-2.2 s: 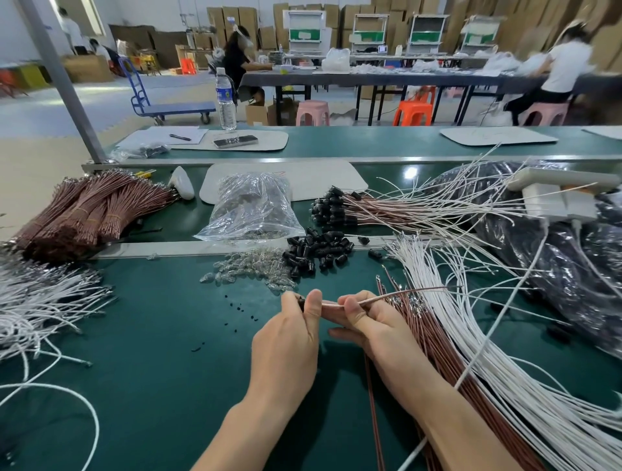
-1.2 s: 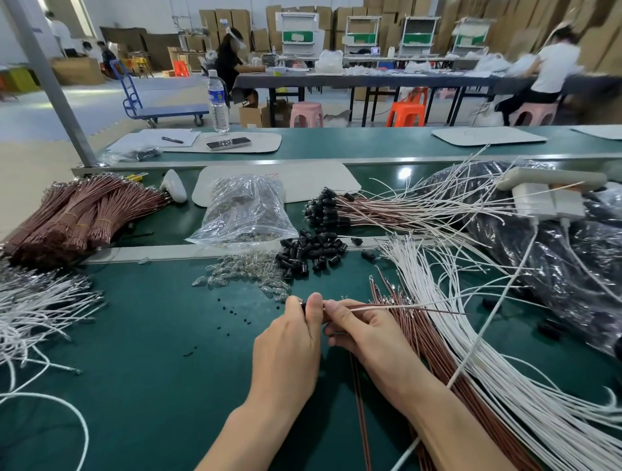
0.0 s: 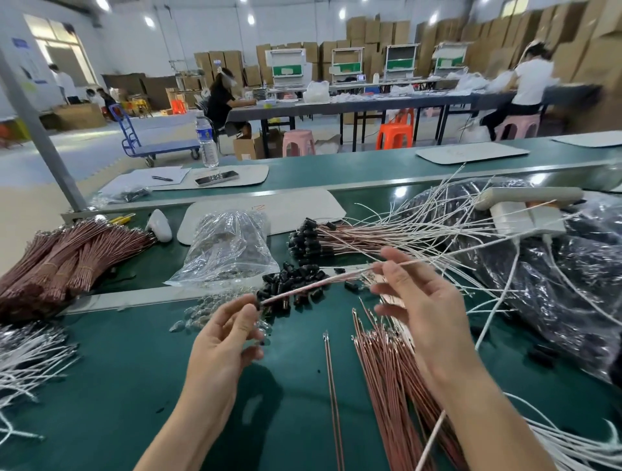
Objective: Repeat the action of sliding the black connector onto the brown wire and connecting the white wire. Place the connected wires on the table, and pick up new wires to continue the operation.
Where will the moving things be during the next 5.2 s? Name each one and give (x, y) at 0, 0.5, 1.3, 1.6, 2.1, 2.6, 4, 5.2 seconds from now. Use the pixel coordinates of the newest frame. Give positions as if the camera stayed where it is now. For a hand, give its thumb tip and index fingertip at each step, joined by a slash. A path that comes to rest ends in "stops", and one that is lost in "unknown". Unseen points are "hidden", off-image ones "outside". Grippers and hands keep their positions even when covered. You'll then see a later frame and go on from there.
assembled brown and white wire pair with connector: (342, 277) (372, 229) hidden hidden hidden hidden hidden hidden
brown wire: (333, 403) (333, 403) (333, 403) (333, 403) (343, 357) (340, 350) (244, 323) (285, 332)
black connector: hidden hidden hidden hidden hidden (323, 288) (316, 322) (303, 328)
left hand: (252, 309)/(259, 300) (306, 204)/(294, 200) (326, 378)/(329, 383) (330, 364)/(317, 375) (352, 389)/(334, 373) (330, 390)/(323, 395) (248, 321)/(252, 313) (281, 337)/(292, 324)
right hand: (390, 267)/(379, 253) (404, 223)/(404, 232) (352, 277)/(341, 268) (356, 293)/(343, 278) (326, 287)/(318, 272) (327, 288)/(326, 281) (314, 329)/(311, 310) (304, 327)/(312, 317)

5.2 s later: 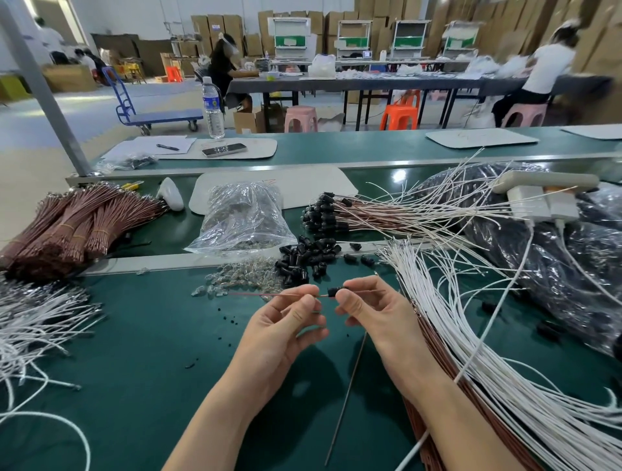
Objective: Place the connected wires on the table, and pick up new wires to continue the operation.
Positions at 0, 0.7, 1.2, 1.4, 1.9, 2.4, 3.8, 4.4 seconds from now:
brown wire: (316, 296) (361, 286) (417, 269) (432, 271) (458, 268) (444, 267) (512, 273) (365, 279)
black connector: (334, 292) (342, 288) (364, 280) (372, 279) (402, 270) (387, 271) (439, 266) (333, 313)
white wire: hidden hidden hidden hidden hidden hidden (365, 190) (289, 305)
left hand: (311, 301)/(320, 290) (300, 292)/(307, 290) (312, 297)/(316, 290) (308, 296)/(315, 293) (326, 307)/(334, 307) (318, 307)/(331, 312) (333, 176)/(343, 182) (227, 295)/(236, 302)
right hand: (338, 291)/(340, 284) (347, 289)/(344, 277) (366, 283)/(363, 267) (373, 284)/(372, 265) (403, 271)/(408, 251) (388, 275)/(389, 253) (435, 266)/(444, 243) (334, 311)/(323, 291)

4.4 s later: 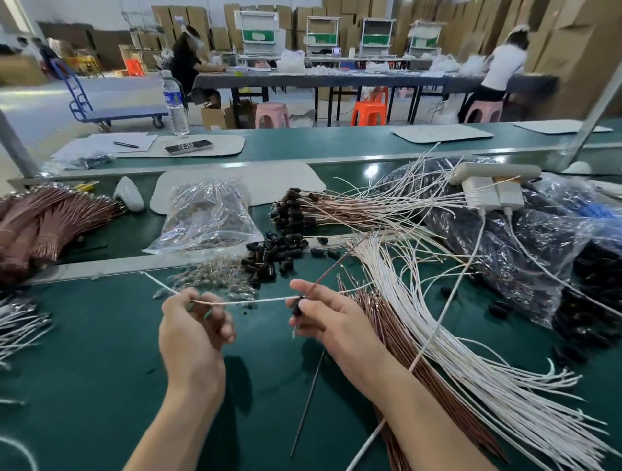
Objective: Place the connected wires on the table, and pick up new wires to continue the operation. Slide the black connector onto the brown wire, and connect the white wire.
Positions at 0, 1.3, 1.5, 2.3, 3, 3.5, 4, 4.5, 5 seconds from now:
brown wire: (328, 271) (411, 265) (411, 265) (396, 262) (383, 273) (381, 279) stops
black connector: (299, 306) (366, 263) (366, 263) (354, 268) (346, 269) (342, 272) (336, 272) stops
white wire: (255, 301) (203, 297) (201, 296) (202, 295) (178, 305) (180, 304) (202, 290) (205, 289) (212, 288)
left hand: (189, 295)/(198, 301) (208, 290)/(221, 288) (209, 289)/(222, 287) (209, 289)/(222, 287) (204, 289)/(212, 283) (202, 288)/(213, 281) (198, 286)/(212, 287) (197, 281)/(215, 289) (203, 279)/(224, 288)
right hand: (300, 304)/(289, 285) (368, 266)/(361, 252) (368, 266)/(361, 251) (355, 269)/(351, 252) (347, 272)/(347, 257) (344, 275)/(345, 260) (339, 275)/(338, 259) stops

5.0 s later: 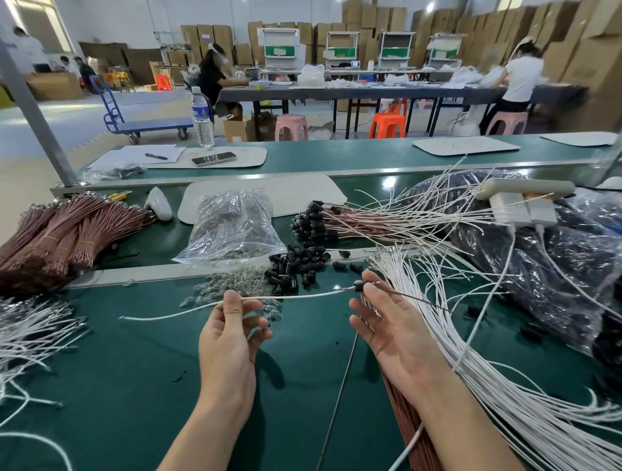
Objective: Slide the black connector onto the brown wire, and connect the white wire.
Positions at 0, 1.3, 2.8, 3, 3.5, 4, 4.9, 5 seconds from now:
brown wire: (406, 295) (403, 294) (368, 304) (369, 300) (338, 295) (329, 284) (379, 299) (383, 300)
black connector: (361, 286) (361, 290) (324, 313) (320, 312) (294, 299) (261, 291) (318, 311) (325, 307)
white wire: (238, 299) (228, 297) (264, 316) (261, 317) (282, 298) (353, 279) (388, 306) (388, 306)
left hand: (229, 290)/(249, 300) (244, 290)/(248, 290) (318, 318)/(323, 309) (312, 318)/(322, 310) (285, 304)/(301, 296) (253, 293)/(267, 285) (307, 314)/(316, 308) (305, 315)/(311, 310)
right hand: (363, 290)/(359, 275) (368, 284)/(357, 270) (330, 306)/(323, 304) (328, 304)/(320, 304) (395, 271)/(383, 280) (451, 263)/(434, 270) (325, 308)/(314, 298) (333, 302)/(322, 294)

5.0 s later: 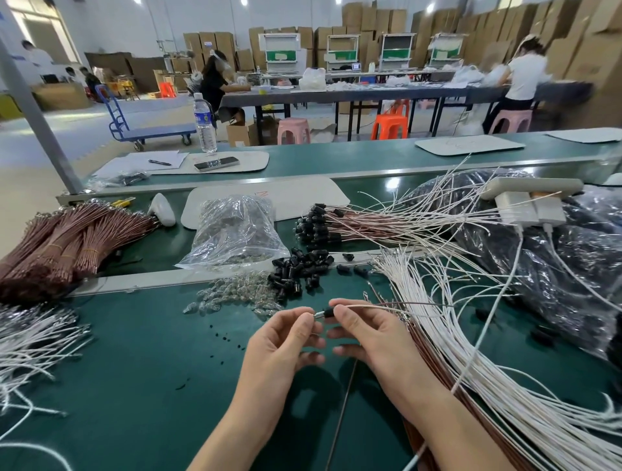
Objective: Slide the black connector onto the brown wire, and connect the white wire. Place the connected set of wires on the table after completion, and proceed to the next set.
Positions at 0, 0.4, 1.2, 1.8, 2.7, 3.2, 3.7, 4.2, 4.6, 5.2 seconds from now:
black connector: (329, 313) (338, 312) (345, 310) (347, 310) (354, 310) (353, 311) (365, 306) stops
white wire: (394, 311) (392, 306) (388, 290) (388, 282) (388, 281) (389, 279) (393, 275) (390, 278) stops
small clear plastic insert: hidden hidden hidden hidden hidden hidden hidden (272, 322) (292, 322) (325, 322)
left hand: (309, 321)/(315, 315) (307, 321)/(314, 320) (306, 317)/(315, 336) (312, 320)/(318, 340) (320, 325)/(327, 336) (317, 326)/(324, 343) (285, 317)/(287, 311) (286, 317)/(287, 319) (302, 312)/(312, 311) (312, 318)/(322, 321)
right hand: (338, 308)/(326, 299) (335, 308)/(331, 299) (325, 320)/(329, 303) (327, 323)/(329, 306) (328, 323)/(329, 301) (324, 326)/(326, 298) (335, 319)/(336, 297) stops

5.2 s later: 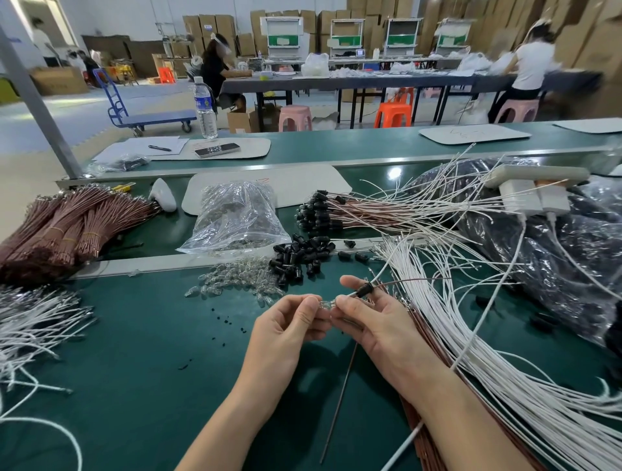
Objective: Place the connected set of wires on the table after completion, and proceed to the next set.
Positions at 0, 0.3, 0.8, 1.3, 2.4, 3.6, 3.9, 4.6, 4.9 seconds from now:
left hand: (313, 301)/(323, 304) (314, 300)/(323, 306) (319, 304)/(326, 311) (314, 301)/(319, 310) (317, 295)/(324, 308) (320, 301)/(322, 313) (321, 300)/(325, 307) (325, 319)/(322, 309) (327, 318)/(326, 311)
right hand: (339, 303)/(336, 280) (339, 303)/(337, 280) (342, 302)/(340, 282) (334, 302)/(330, 289) stops

